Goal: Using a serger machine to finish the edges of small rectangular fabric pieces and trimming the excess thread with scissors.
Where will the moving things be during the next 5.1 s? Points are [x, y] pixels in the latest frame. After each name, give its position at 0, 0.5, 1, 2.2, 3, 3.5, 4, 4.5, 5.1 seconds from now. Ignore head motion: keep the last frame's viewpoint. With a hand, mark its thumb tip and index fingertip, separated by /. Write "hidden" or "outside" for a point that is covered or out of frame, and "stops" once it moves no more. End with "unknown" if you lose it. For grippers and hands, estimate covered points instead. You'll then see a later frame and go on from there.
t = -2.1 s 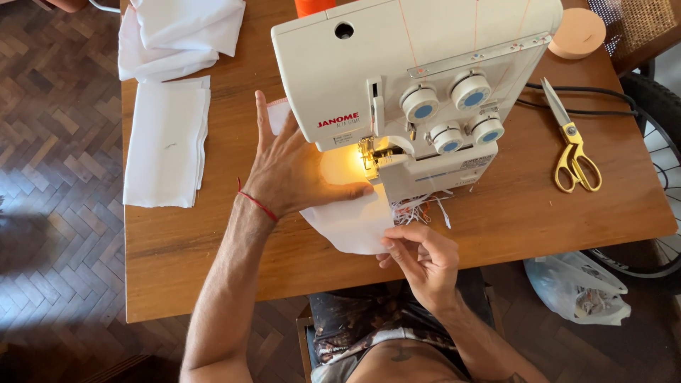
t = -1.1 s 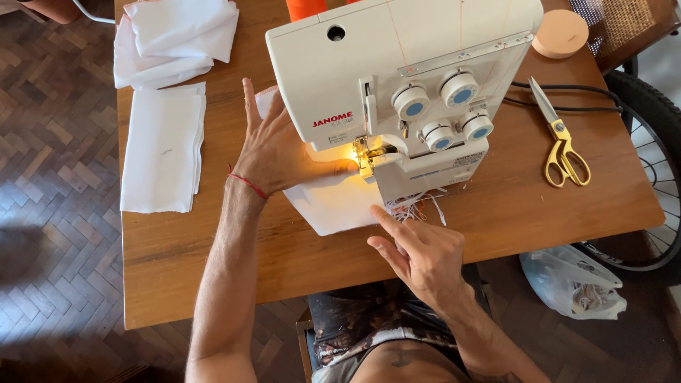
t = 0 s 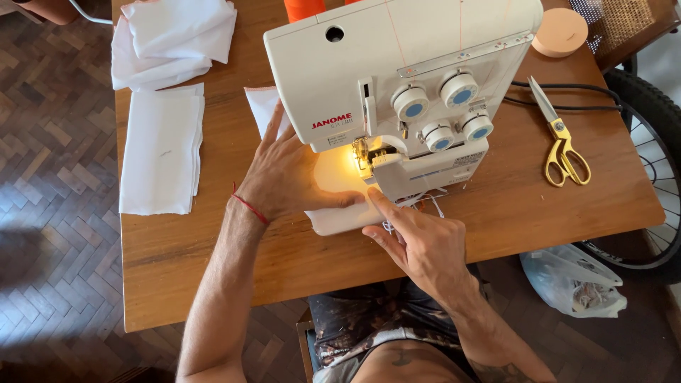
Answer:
white fabric piece with orange stitched edges: [321, 170] [317, 167] [311, 161] [285, 190] [283, 160] [275, 183] [268, 192] [270, 194] [260, 190]
gold-handled scissors: [560, 133] [560, 133] [560, 133] [561, 164] [593, 195] [359, 280] [330, 217] [343, 258] [547, 184]
left hand: [357, 198]/[354, 117] [356, 190]/[351, 114] [357, 182]/[347, 115] [335, 159]/[309, 87] [274, 112]/[273, 137] [248, 146]/[257, 145] [254, 168]/[259, 168] [232, 156]/[238, 160] [215, 159]/[214, 162]
right hand: [365, 226]/[374, 192] [358, 228]/[375, 184] [375, 234]/[396, 182] [550, 194]/[561, 191] [566, 228]/[615, 205] [398, 302]/[363, 313] [361, 228]/[333, 248] [365, 303]/[355, 296] [530, 218]/[546, 206]

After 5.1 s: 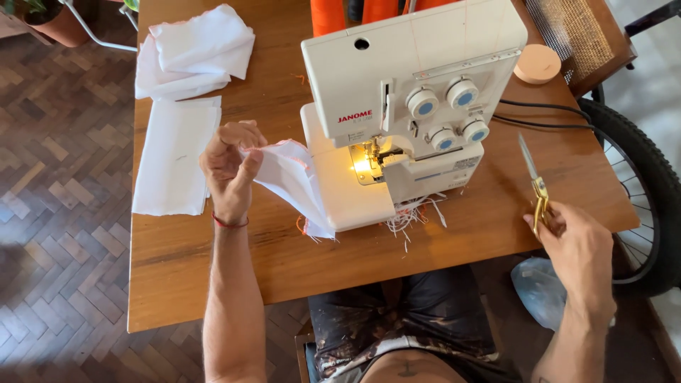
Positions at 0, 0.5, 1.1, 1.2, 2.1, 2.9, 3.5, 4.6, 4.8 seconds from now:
white fabric piece with orange stitched edges: [292, 181] [280, 188] [275, 244] [264, 240] [215, 283] [288, 299] [226, 274] [283, 265] [293, 267]
gold-handled scissors: [539, 189] [516, 173] stops
left hand: [257, 149]/[252, 154] [257, 164]/[247, 170] [274, 227]/[243, 216] [248, 233]/[191, 247] [170, 201]/[168, 213] [271, 272]/[247, 252] [56, 280]/[46, 269] [223, 252]/[220, 251] [233, 247]/[233, 245]
right hand: [526, 221]/[540, 211] [521, 199]/[528, 179] [302, 183]/[300, 173] [293, 171]/[295, 165] [274, 315]/[239, 228] [264, 253]/[266, 246] [341, 239]/[344, 209] [336, 234]/[338, 237] [344, 231]/[348, 227]

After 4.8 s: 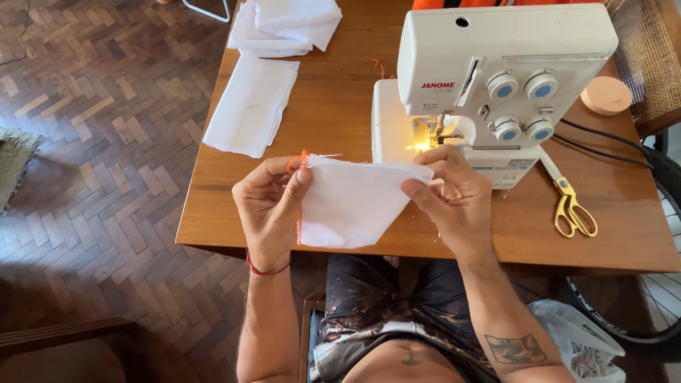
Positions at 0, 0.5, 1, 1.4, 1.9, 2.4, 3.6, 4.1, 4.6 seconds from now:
white fabric piece with orange stitched edges: [351, 200] [356, 191] [385, 194] [402, 203] [390, 183] [391, 181] [392, 173] [393, 172] [404, 176]
left hand: [306, 169]/[305, 169] [314, 149]/[311, 154] [418, 154]/[416, 148] [436, 160]/[424, 156] [438, 185]/[444, 167] [438, 202]/[432, 170] [445, 197]/[435, 157] [443, 200]/[439, 159] [434, 176]/[427, 149]
right hand: [404, 179]/[407, 178] [412, 193]/[414, 188] [411, 237]/[412, 247] [426, 244]/[426, 256] [449, 215]/[455, 206] [468, 178]/[461, 174] [439, 178]/[440, 153] [434, 187]/[448, 150] [433, 217]/[441, 196]

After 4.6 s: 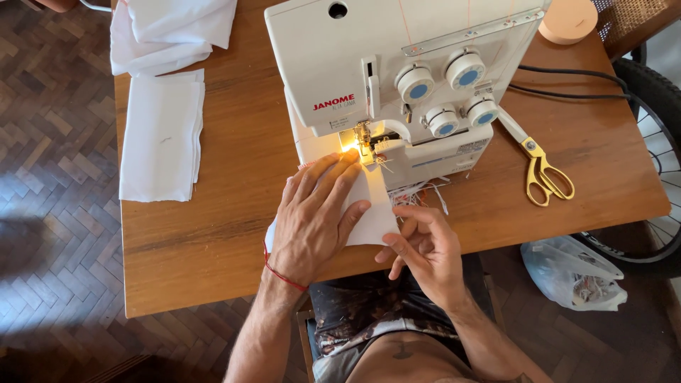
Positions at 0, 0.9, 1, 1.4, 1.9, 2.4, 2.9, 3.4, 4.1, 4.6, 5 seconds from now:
white fabric piece with orange stitched edges: [343, 202] [352, 188] [353, 186] [348, 182] [347, 177] [344, 172] [340, 167] [335, 162] [324, 159] [303, 169] [296, 171]
left hand: [373, 201]/[360, 166] [376, 194]/[358, 155] [377, 194]/[358, 154] [374, 199]/[356, 147] [371, 203]/[349, 143] [369, 195]/[338, 147] [374, 197]/[345, 139] [370, 179]/[369, 125] [362, 172]/[360, 103] [360, 162]/[353, 113] [353, 158]/[344, 97]
right hand: [389, 237]/[393, 210] [393, 224]/[382, 204] [389, 222]/[380, 201] [390, 218]/[381, 206] [385, 214]/[382, 204] [387, 210]/[381, 200] [383, 214]/[376, 191] [365, 218]/[376, 178] [362, 224]/[375, 176] [482, 204]/[489, 184] [537, 172]/[547, 164]

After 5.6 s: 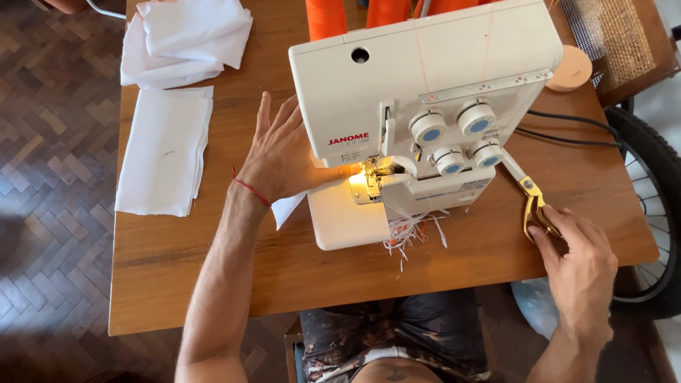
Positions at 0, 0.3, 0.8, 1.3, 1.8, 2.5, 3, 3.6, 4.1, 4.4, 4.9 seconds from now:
white fabric piece with orange stitched edges: [292, 194] [285, 179] [290, 165] [288, 185] [287, 195] [289, 219] [302, 226] [293, 212] [302, 220] [304, 209] [307, 207]
gold-handled scissors: [531, 190] [536, 199] [612, 227] [375, 277] [347, 221] [336, 304] [355, 266] [338, 286] [321, 249] [322, 240] [324, 238]
left hand: [360, 170]/[347, 110] [337, 160]/[319, 107] [295, 108]/[302, 117] [272, 135]/[276, 115] [269, 156]/[276, 149] [290, 189]/[290, 184] [276, 165]/[290, 159] [288, 152]/[275, 157] [294, 162]/[300, 167] [305, 180]/[307, 183] [313, 193]/[310, 194]
right hand: [534, 231]/[546, 208] [545, 240]/[565, 206] [556, 268]/[575, 234] [420, 313]/[380, 320] [384, 234]/[346, 258] [372, 366]/[351, 348] [387, 295]/[359, 309] [368, 337]/[338, 327] [345, 287]/[334, 294] [340, 283]/[330, 286] [337, 285]/[332, 285]

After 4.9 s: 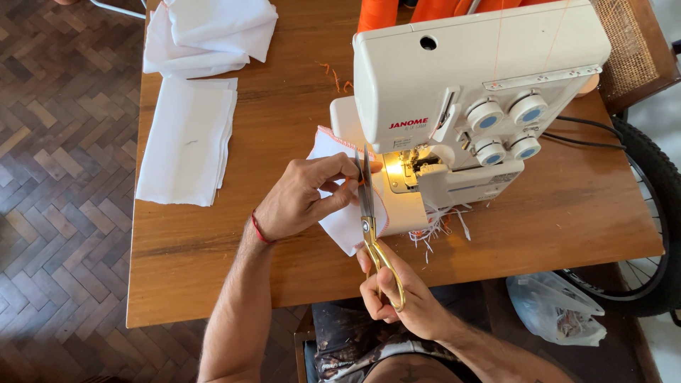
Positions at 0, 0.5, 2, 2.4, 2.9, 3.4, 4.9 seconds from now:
white fabric piece with orange stitched edges: [340, 202] [315, 202] stops
gold-handled scissors: [368, 230] [400, 289] [577, 161] [590, 162] stops
white serger front cover: [470, 185] [470, 185] [470, 185] [480, 189] [482, 188] [494, 235] [494, 235]
left hand: [355, 187]/[352, 188] [289, 184]/[283, 194] [430, 206]/[441, 187] [437, 183]/[439, 167] [450, 179]/[442, 175] [450, 264]/[450, 269] [428, 231]/[418, 237]
right hand: [382, 275]/[366, 278] [410, 342]/[413, 335] [569, 181]/[587, 167] [496, 181]/[538, 154] [489, 185]/[524, 162] [541, 243]/[545, 198] [528, 130]/[517, 95]

